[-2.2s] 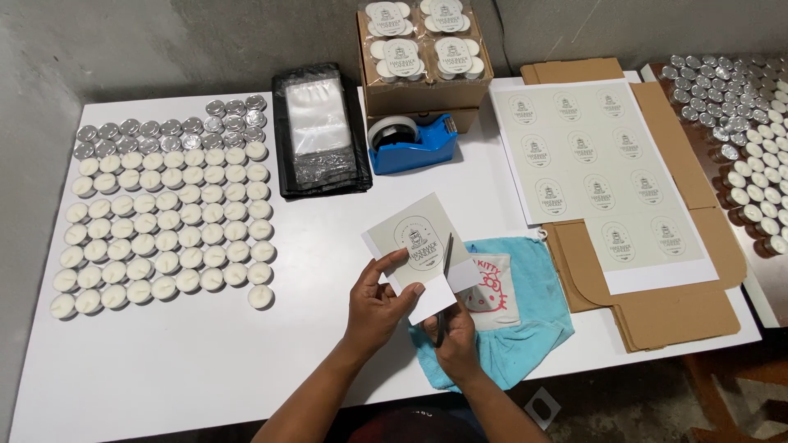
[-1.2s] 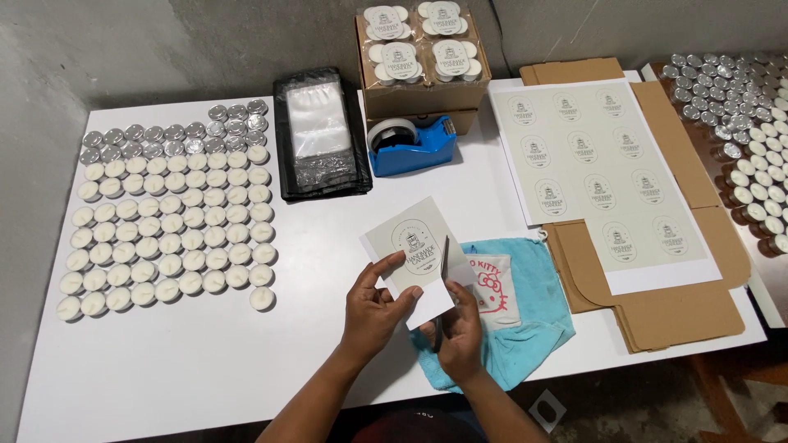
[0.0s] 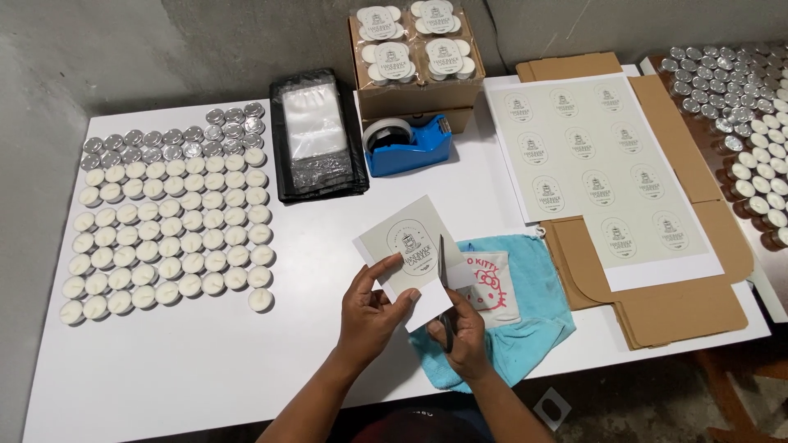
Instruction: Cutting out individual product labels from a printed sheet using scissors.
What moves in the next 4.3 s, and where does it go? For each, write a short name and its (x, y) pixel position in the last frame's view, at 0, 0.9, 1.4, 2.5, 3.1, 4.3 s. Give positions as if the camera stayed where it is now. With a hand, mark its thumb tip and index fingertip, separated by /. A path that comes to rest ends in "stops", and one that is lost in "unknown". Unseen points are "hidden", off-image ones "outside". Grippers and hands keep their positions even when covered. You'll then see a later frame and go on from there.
paper piece with one oval candle label: (410, 258) (414, 263) (413, 266) (410, 267) (409, 267) (415, 274)

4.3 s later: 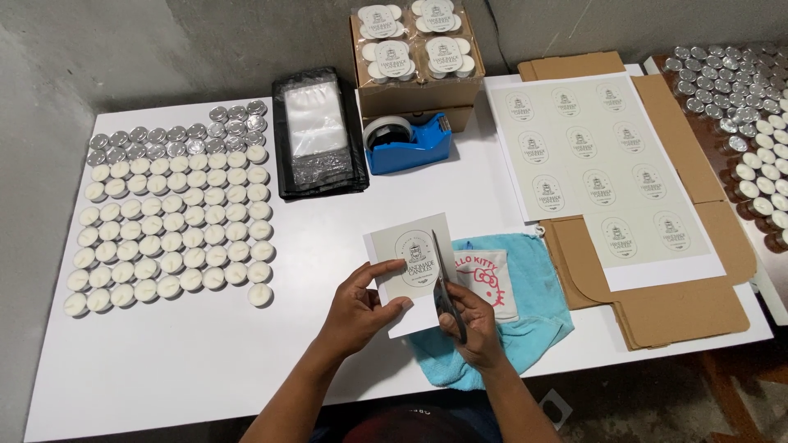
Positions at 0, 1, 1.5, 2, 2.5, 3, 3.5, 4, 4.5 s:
left hand: (407, 302)/(405, 267) (405, 303)/(404, 267) (407, 310)/(408, 274) (404, 310)/(406, 274) (400, 311)/(405, 274) (397, 314)/(398, 274) (391, 315)/(395, 275) (396, 290)/(395, 265) (398, 293)/(399, 267)

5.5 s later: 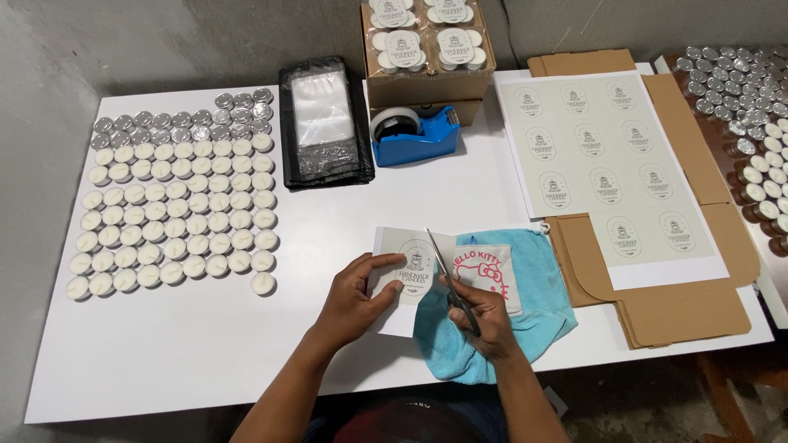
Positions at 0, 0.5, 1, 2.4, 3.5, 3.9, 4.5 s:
paper piece with one oval candle label: (411, 273) (409, 272) (407, 272) (397, 254) stops
left hand: (398, 285)/(403, 259) (395, 284)/(400, 258) (393, 286)/(399, 259) (385, 273)/(365, 250) (387, 278)/(365, 251) stops

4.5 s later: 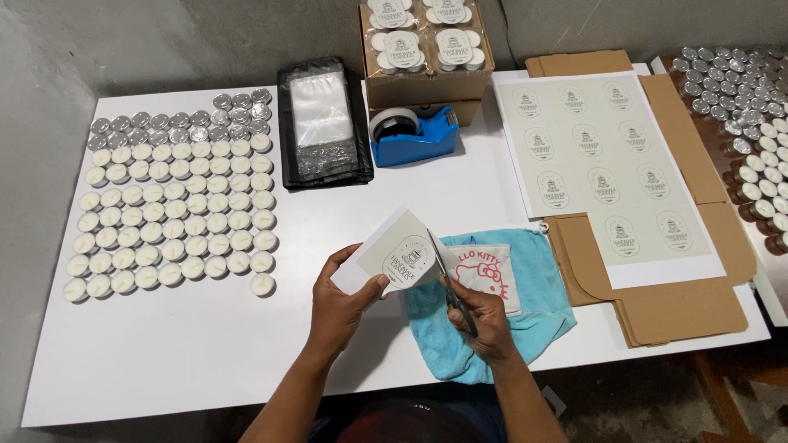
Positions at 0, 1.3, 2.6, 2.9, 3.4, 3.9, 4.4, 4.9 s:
left hand: (388, 281)/(364, 249) (382, 281)/(360, 246) (363, 258)/(348, 233) (389, 273)/(361, 247) (399, 280)/(354, 252) (398, 280)/(353, 251) (397, 279)/(353, 247) (398, 282)/(355, 244)

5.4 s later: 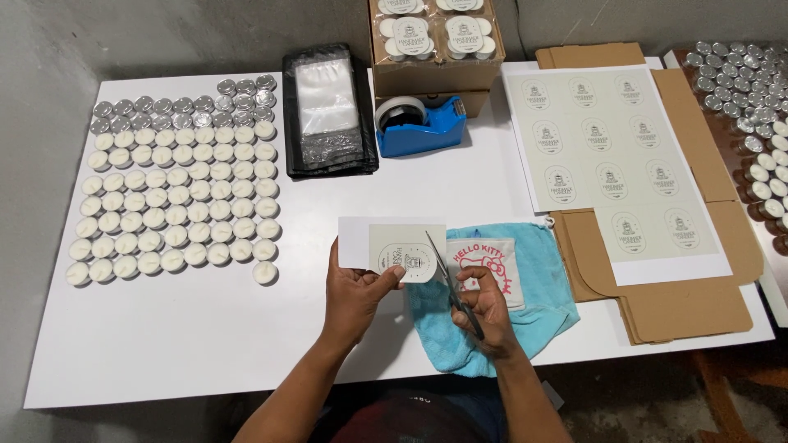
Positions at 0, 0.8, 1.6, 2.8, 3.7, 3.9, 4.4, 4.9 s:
left hand: (401, 271)/(361, 230) (399, 270)/(354, 223) (390, 254)/(363, 232) (404, 268)/(381, 249) (408, 269)/(388, 245) (406, 267)/(349, 228) (408, 270)/(399, 247) (408, 269)/(399, 247)
right hand: (451, 315)/(461, 279) (456, 316)/(465, 286) (443, 316)/(461, 295) stops

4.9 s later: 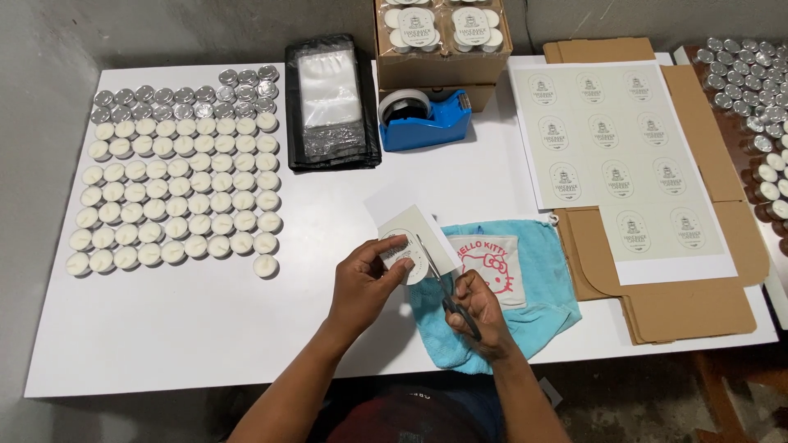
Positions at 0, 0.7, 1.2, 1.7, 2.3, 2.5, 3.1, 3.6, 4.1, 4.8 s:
paper piece with one oval candle label: (408, 234) (408, 231) (419, 233) (417, 234) (424, 243) (425, 242) (423, 240) (423, 241) (422, 241) (428, 250)
left hand: (409, 265)/(401, 242) (405, 265)/(399, 244) (414, 259)/(415, 239) (411, 262)/(413, 240) (417, 271)/(418, 249) (417, 269)/(418, 249) (417, 269)/(419, 248) (417, 267)/(418, 246) (416, 268)/(417, 248) (419, 277)/(423, 256)
right hand: (449, 317)/(462, 295) (445, 314)/(462, 297) (442, 318)/(459, 307) (440, 320)/(461, 312) (444, 322)/(460, 304) (445, 322)/(460, 305) (443, 320)/(460, 308) (442, 317)/(462, 308) (441, 318)/(461, 311) (446, 317)/(466, 303)

